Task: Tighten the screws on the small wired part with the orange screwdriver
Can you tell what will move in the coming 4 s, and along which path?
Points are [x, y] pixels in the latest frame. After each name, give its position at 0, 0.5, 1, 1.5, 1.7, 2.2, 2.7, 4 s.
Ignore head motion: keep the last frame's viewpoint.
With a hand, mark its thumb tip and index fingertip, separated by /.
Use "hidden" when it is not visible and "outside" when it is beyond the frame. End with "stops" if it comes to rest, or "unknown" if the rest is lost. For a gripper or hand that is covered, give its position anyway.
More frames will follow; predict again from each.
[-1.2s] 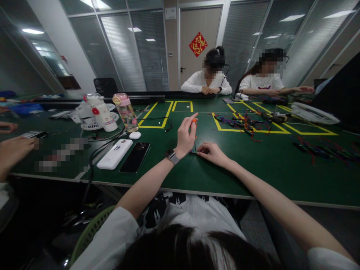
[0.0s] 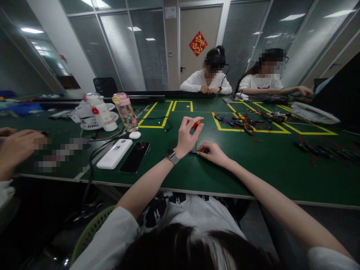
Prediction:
left hand: [202, 125]/[203, 119] [199, 123]/[203, 117] [199, 123]/[202, 119] [201, 124]/[203, 119] [197, 122]/[202, 114] stops

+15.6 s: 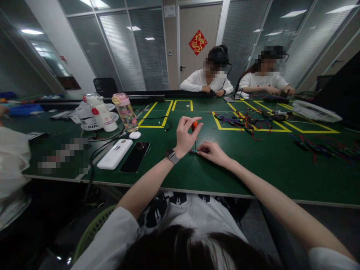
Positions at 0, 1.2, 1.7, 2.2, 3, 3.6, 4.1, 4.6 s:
left hand: [202, 124]/[201, 118] [200, 123]/[201, 119] [196, 122]/[202, 117] [195, 122]/[202, 117] [200, 123]/[201, 117] [198, 123]/[200, 119] [196, 122]/[201, 117] [195, 122]/[201, 116]

